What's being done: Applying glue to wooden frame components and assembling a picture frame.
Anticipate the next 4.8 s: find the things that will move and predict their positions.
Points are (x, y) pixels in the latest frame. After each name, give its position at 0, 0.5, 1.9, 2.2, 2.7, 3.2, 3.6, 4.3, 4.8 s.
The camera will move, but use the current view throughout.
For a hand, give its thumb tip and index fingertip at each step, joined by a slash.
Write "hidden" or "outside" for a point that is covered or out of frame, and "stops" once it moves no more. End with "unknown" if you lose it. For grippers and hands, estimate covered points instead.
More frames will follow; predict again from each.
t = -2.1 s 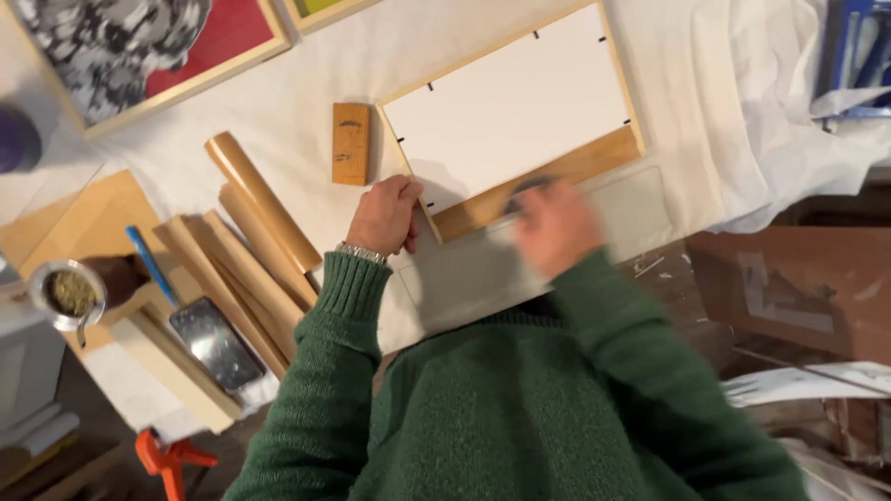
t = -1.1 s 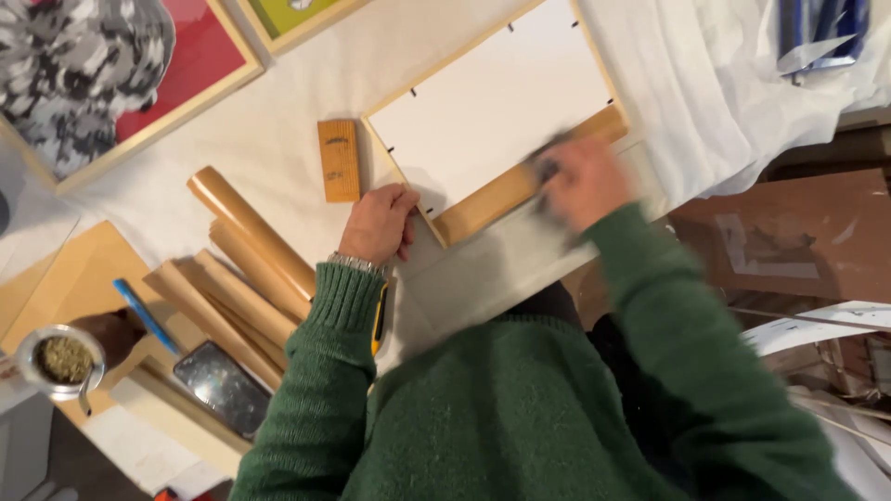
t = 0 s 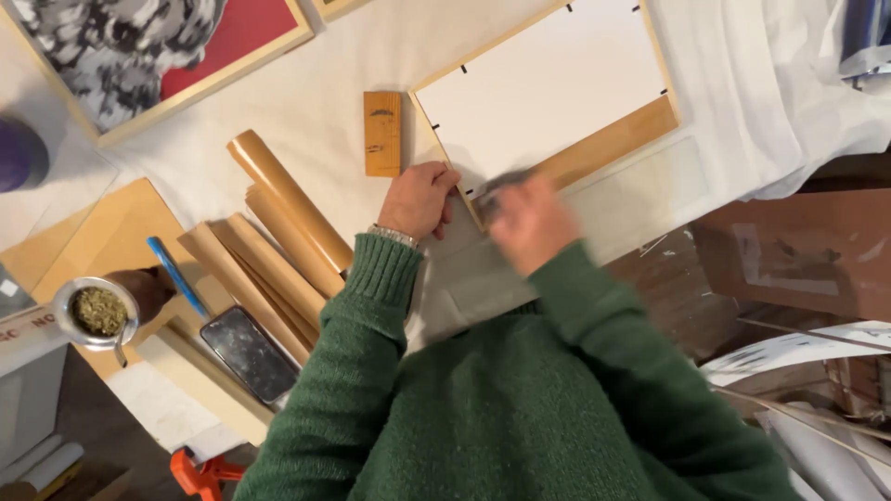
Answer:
wooden picture frame with white backing: (544, 103) (544, 103) (558, 99) (602, 53) outside (553, 80) (556, 90) (590, 96) (590, 96)
crumpled dark gray cloth: (504, 195) (494, 198) (865, 76) stops
left hand: (456, 169)/(456, 191) (463, 165)/(461, 187) (627, 3)/(567, 43) outside/(609, 9) outside/(627, 41) (565, 121)/(605, 148) (566, 121)/(612, 141) (604, 248)/(608, 253) (510, 420)/(501, 420)
right hand: (505, 217)/(504, 195) (500, 230)/(499, 215) (671, 112)/(650, 147) (737, 63)/(694, 112) outside/(738, 17) (582, 69)/(630, 37) (526, 90)/(551, 80) (727, 299)/(705, 285) (421, 392)/(375, 369)

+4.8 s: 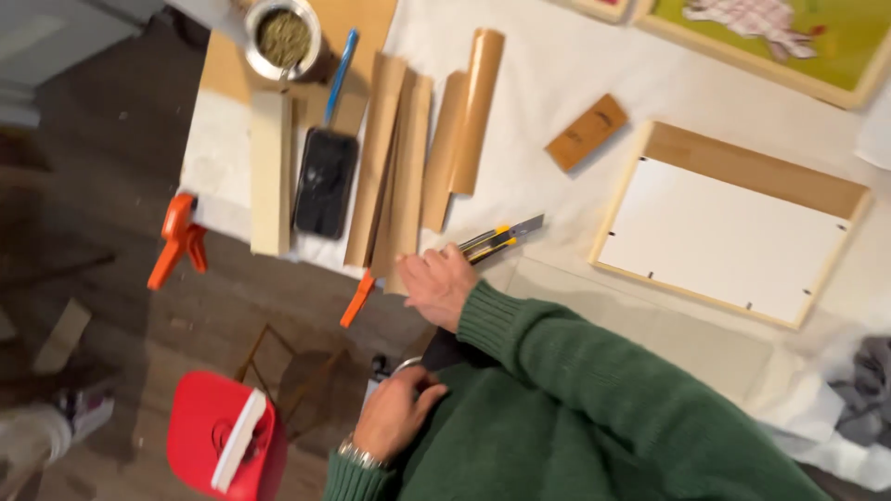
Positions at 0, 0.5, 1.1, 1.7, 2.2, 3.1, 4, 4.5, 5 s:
brown paper tape strip: hidden (398, 188) (460, 205) (611, 316) (626, 317) (621, 316) (602, 320) stops
left hand: (444, 389)/(433, 386) (402, 366)/(394, 357) (401, 287)/(393, 259) (550, 302)/(555, 287) (652, 404)/(635, 401) (667, 406)/(652, 400) (605, 345)/(567, 345) (503, 270)/(501, 243) (484, 253)/(478, 224)
right hand: (407, 307)/(398, 257) (380, 282)/(376, 277) (511, 258)/(505, 240) (707, 346)/(711, 345) (726, 343)/(732, 347) (735, 350)/(733, 355) outside outside unknown

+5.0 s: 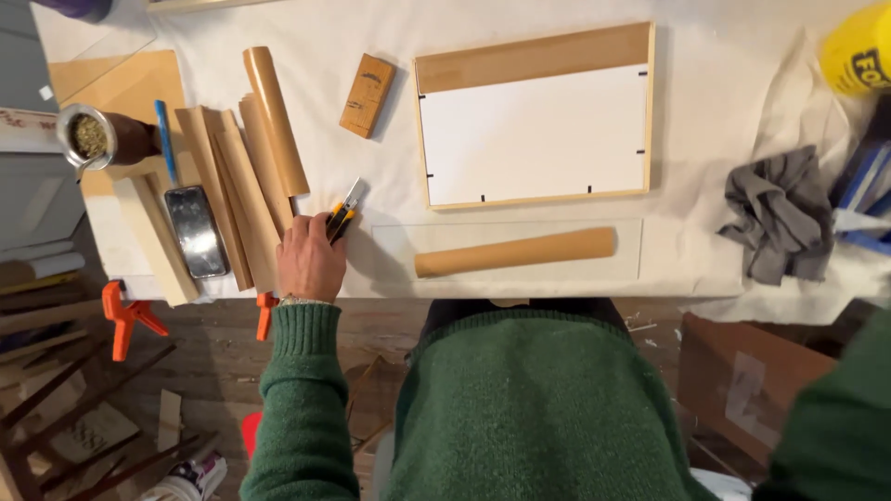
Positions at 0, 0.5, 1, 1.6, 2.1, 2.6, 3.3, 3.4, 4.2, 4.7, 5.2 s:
black foam brush with wooden handle: (754, 166) (611, 243) (619, 259) (462, 276) (572, 269) (599, 254) (527, 249) (634, 252) (441, 290) (480, 267) (446, 261)
yellow and black utility knife: (341, 217) (369, 271) (346, 274) (359, 278) (360, 275) (358, 274) (353, 269) (350, 271) (325, 200) stops
left hand: (341, 240)/(323, 217) (370, 273)/(378, 261) (346, 288)/(346, 261) (337, 291)/(350, 266) (341, 296)/(350, 264) (340, 296)/(347, 262) (336, 292)/(344, 260) (335, 292)/(343, 259) (327, 239)/(299, 188) (337, 240)/(314, 201) (337, 239)/(314, 201)

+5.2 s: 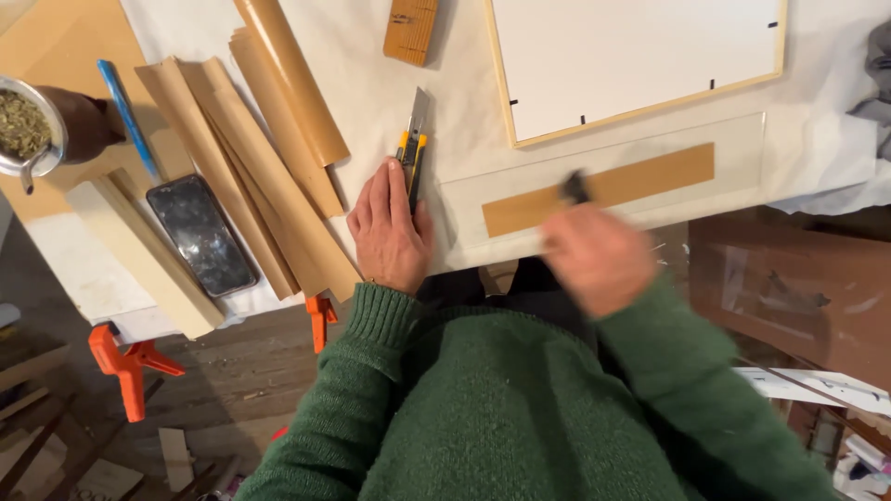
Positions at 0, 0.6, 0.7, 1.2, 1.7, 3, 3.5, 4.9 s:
brown paper tape strip: (600, 189) (600, 189) (600, 189) (600, 189) (600, 189) (600, 189) (600, 189) (627, 80)
black foam brush with wooden handle: (579, 200) (726, 173) (585, 207) (579, 192) (608, 205) outside outside hidden
left hand: (420, 204)/(390, 160) (404, 210)/(392, 167) (396, 210)/(392, 168) (386, 217)/(384, 170) (415, 233)/(431, 243) (549, 296)/(536, 281) (492, 281)/(474, 261) (517, 121)/(499, 126)
right hand: (542, 241)/(550, 236) (725, 189)/(735, 196) (578, 237)/(589, 230) (608, 216)/(616, 211) (663, 211)/(679, 206) (857, 134)/(829, 138) (738, 167)/(723, 166) (760, 49)/(766, 40)

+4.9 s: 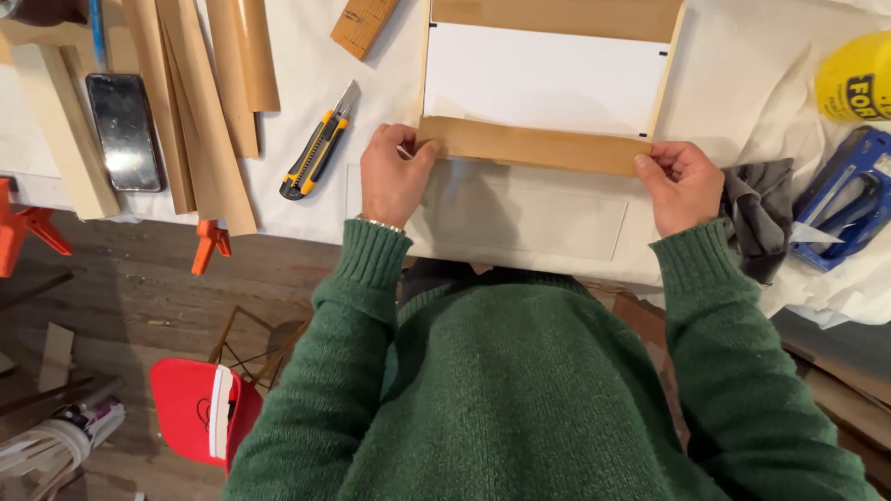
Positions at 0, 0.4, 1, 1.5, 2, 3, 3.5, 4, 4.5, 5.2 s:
left hand: (431, 146)/(418, 145) (439, 150)/(424, 151) (503, 215)/(471, 152) (510, 217)/(470, 154) (504, 214)/(465, 153) (502, 195)/(451, 149) (550, 210)/(507, 154) (576, 224)/(545, 162) (583, 223)/(559, 160) (691, 299)/(711, 232)
right hand: (640, 160)/(647, 155) (640, 161)/(649, 158) (644, 163)/(654, 159) (644, 160)/(654, 156) (645, 160)/(655, 158) (650, 160)/(659, 159) (649, 158)/(657, 158) (646, 164)/(653, 164) (645, 164)/(649, 167) (741, 193)/(753, 179)

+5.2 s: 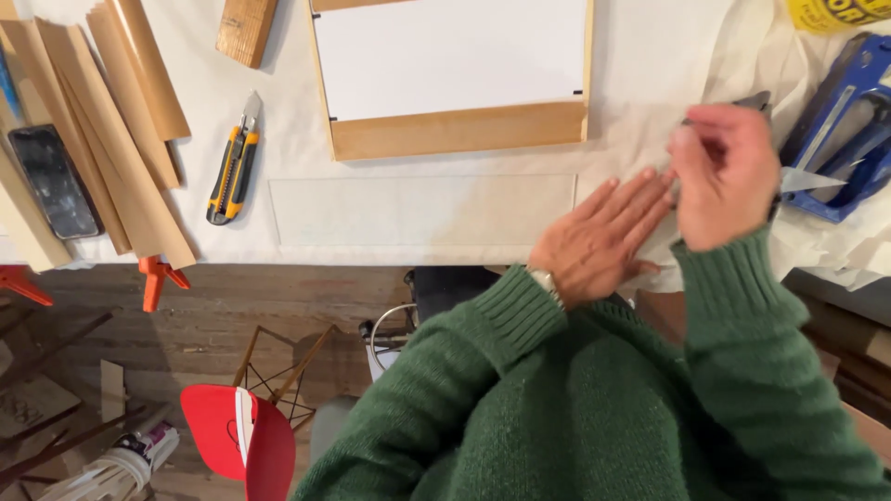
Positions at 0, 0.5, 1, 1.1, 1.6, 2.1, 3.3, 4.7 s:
crumpled dark gray cloth: (756, 111) (709, 160) (659, 177) (659, 182) (553, 155) (513, 162) (494, 123) (566, 120)
left hand: (653, 269)/(661, 189) (470, 236)/(452, 186) (420, 207)/(401, 155) (393, 182)/(374, 140) (331, 104)/(334, 129) (333, 107)/(338, 128) (319, 95)/(323, 117) (327, 94)/(328, 118)
right hand: (684, 137)/(697, 118) (734, 160)/(774, 139) (650, 181)/(679, 170) (663, 182)/(698, 174) (549, 155)/(562, 126) (493, 158)/(500, 142) (461, 127)/(466, 116) (559, 115)/(570, 100)

